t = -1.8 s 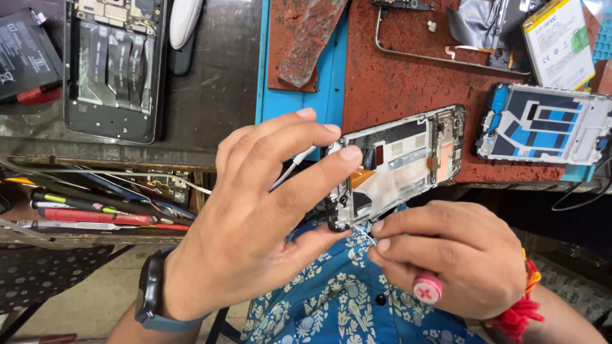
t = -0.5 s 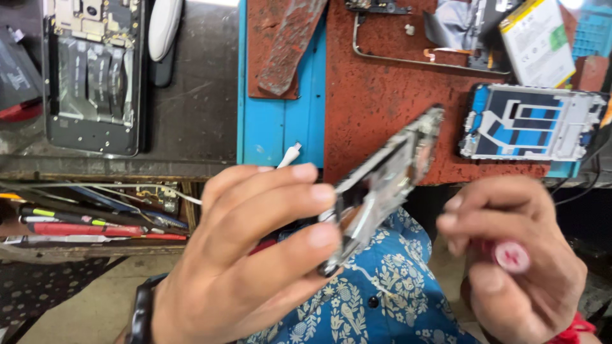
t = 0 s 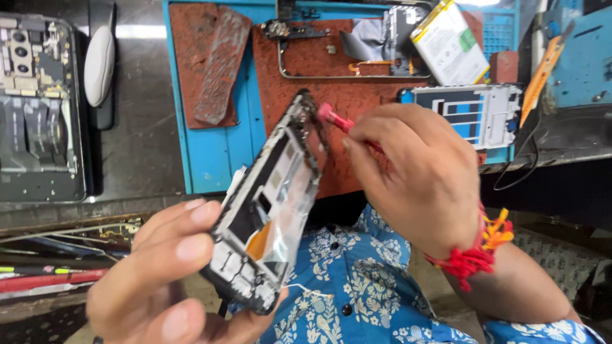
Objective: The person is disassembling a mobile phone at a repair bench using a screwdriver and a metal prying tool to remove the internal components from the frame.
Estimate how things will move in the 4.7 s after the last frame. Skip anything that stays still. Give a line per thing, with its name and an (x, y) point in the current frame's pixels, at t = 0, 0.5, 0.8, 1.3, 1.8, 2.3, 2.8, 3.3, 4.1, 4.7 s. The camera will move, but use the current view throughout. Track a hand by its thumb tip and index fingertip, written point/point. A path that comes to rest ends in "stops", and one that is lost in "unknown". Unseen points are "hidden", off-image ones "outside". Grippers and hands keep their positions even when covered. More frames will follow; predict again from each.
opened phone chassis with circuit board, clear film and white wire: (273, 199) (277, 195) (265, 199) (282, 205) (287, 203) (289, 207) (276, 209) (279, 207) (282, 205) (285, 204)
red precision screwdriver: (356, 132) (366, 119) (360, 119) stops
metal tweezers: hidden hidden hidden hidden hidden (393, 278) (363, 268) (359, 284) (373, 266) (361, 254)
left hand: (285, 288)/(197, 279) (253, 288)/(186, 253) (164, 290)/(171, 241) (274, 325)/(211, 269) (318, 289)/(279, 318) (311, 292)/(309, 309) (288, 282)/(293, 279) (295, 286)/(296, 283) (297, 294)/(296, 290) (289, 280)/(305, 260)
right hand: (354, 138)/(363, 128) (353, 116)/(362, 108) (425, 120)/(435, 110) (528, 79)/(545, 70) (550, 98)/(563, 68) (363, 280)/(328, 264) (318, 275)/(324, 250) (326, 273)/(323, 255) (330, 231)/(342, 224) (315, 232)/(326, 215)

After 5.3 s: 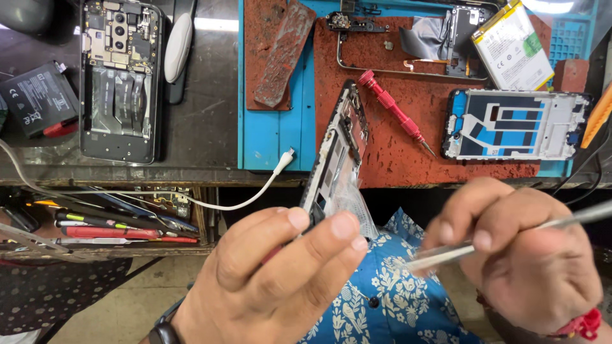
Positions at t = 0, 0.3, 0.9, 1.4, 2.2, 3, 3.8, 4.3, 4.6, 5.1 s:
metal tweezers: (512, 238) (468, 282) (465, 284) (463, 284) (462, 284) (454, 298) (456, 298) (411, 310) (424, 295) (411, 305)
left hand: (336, 247)/(358, 245) (348, 255)/(359, 252) (353, 258)/(365, 243) (353, 259)/(367, 245) (355, 260)/(365, 248) (344, 251)/(360, 251) (351, 254)/(366, 247) (350, 255)/(367, 241) (346, 255)/(365, 244) (339, 256)/(368, 248)
right hand: (496, 249)/(484, 246) (418, 288)/(456, 277) (407, 286)/(448, 277) (405, 285)/(448, 275) (403, 284)/(448, 276) (398, 285)/(444, 289) (398, 289)/(440, 291) (384, 301)/(421, 316) (406, 293)/(445, 297) (362, 273)/(379, 269)

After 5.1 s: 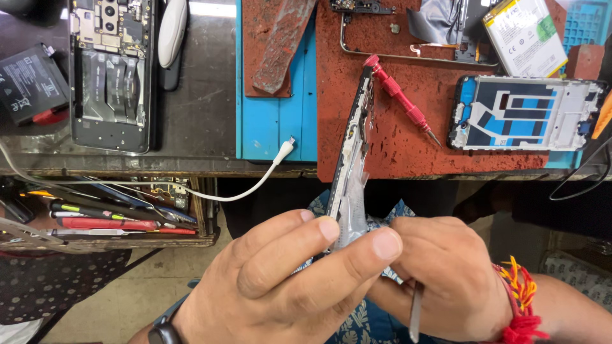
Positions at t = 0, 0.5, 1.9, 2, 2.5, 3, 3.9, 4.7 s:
opened phone chassis with circuit board, clear film and white wire: (349, 167) (351, 170) (330, 159) (330, 159) (336, 166) stops
metal tweezers: (417, 301) (399, 318) (489, 235) (477, 242) (440, 297) (441, 300) (455, 289) (405, 314)
left hand: (343, 252)/(374, 245) (346, 257)/(377, 244) (319, 243)/(343, 239) (327, 244)/(348, 237) (332, 252)/(354, 239) (336, 248)/(355, 240) (334, 253)/(356, 240) (340, 250)/(361, 240)
right hand: (365, 268)/(384, 265) (364, 279)/(376, 270) (524, 206)/(450, 245) (476, 251)/(450, 256) (383, 284)/(425, 287) (384, 289)/(427, 292) (386, 286)/(417, 271) (369, 292)/(382, 284)

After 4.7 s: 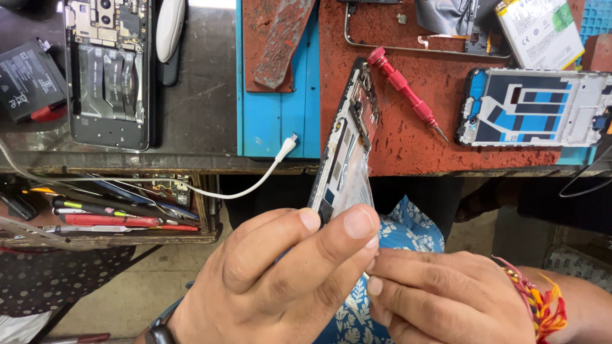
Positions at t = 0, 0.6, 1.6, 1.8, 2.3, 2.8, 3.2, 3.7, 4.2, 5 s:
opened phone chassis with circuit board, clear film and white wire: (344, 161) (343, 160) (335, 167) (332, 168) (336, 159) (325, 158) (317, 159) (312, 159) (308, 161) (356, 149)
metal tweezers: (411, 315) (413, 280) (511, 225) (529, 224) outside outside outside outside outside outside
thin gray adhesive strip: hidden (369, 198) (408, 154) (416, 148) outside outside outside outside outside hidden
left hand: (344, 248)/(366, 239) (341, 245)/(366, 234) (320, 241)/(351, 231) (321, 253)/(347, 231) (316, 252)/(346, 229) (312, 237)/(332, 224) (299, 243)/(318, 224) (277, 228)/(292, 203) (271, 230)/(289, 205) (338, 242)/(370, 216)
right hand: (374, 292)/(387, 284) (380, 276)/(401, 266) (459, 185)/(497, 198) (477, 181)/(512, 193) (579, 210)/(589, 213) outside outside unknown

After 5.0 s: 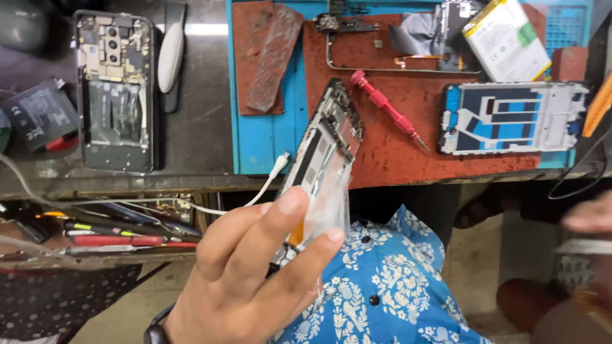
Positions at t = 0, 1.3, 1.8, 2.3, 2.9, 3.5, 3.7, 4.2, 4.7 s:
opened phone chassis with circuit board, clear film and white wire: (318, 174) (300, 183) (300, 184) (267, 173) (311, 158) (309, 150) (309, 144) (309, 144) (311, 136)
metal tweezers: (585, 247) (473, 173) (520, 167) (491, 200) (474, 186) (483, 152) (509, 182) (473, 201) (475, 193)
left hand: (310, 262)/(331, 236) (298, 255)/(318, 241) (293, 268)/(307, 243) (259, 246)/(235, 203) (267, 221)/(248, 150) (259, 208)/(255, 132) (267, 208)/(262, 133) (331, 200)/(327, 123) (350, 182)/(353, 103)
right hand: (582, 211)/(571, 194) (410, 186)/(413, 177) (474, 155)/(479, 145) (439, 218)/(435, 193) (447, 193)/(426, 189) (467, 156)/(442, 163) (552, 159)/(487, 188) (431, 207)/(457, 190) (423, 188)/(465, 154)

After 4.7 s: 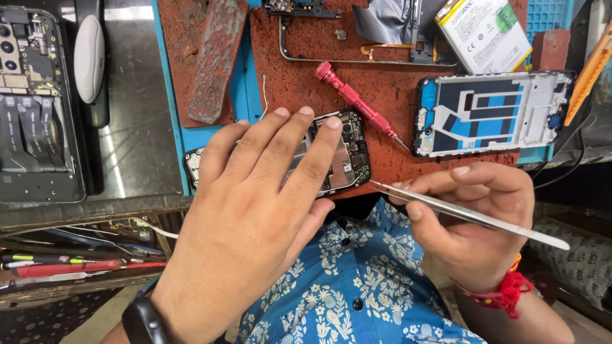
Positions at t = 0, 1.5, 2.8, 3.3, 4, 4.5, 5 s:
opened phone chassis with circuit board, clear film and white wire: (282, 157) (285, 161) (350, 276) (349, 297) (357, 306) (358, 301) (363, 309)
metal tweezers: (471, 215) (521, 187) (441, 176) (540, 193) (533, 263) (525, 295) (532, 238)
left hand: (330, 209)/(330, 121) (334, 207)/(336, 102) (303, 213)/(372, 202) (304, 221)/(386, 207) (313, 248)/(390, 230) (319, 261)/(387, 230) (335, 263)/(399, 233)
right hand: (413, 205)/(461, 170) (478, 194)/(456, 204) (415, 200)/(386, 200) (567, 167)/(480, 197) (475, 266)/(505, 250) (438, 278)/(477, 262) (479, 256)/(490, 238)

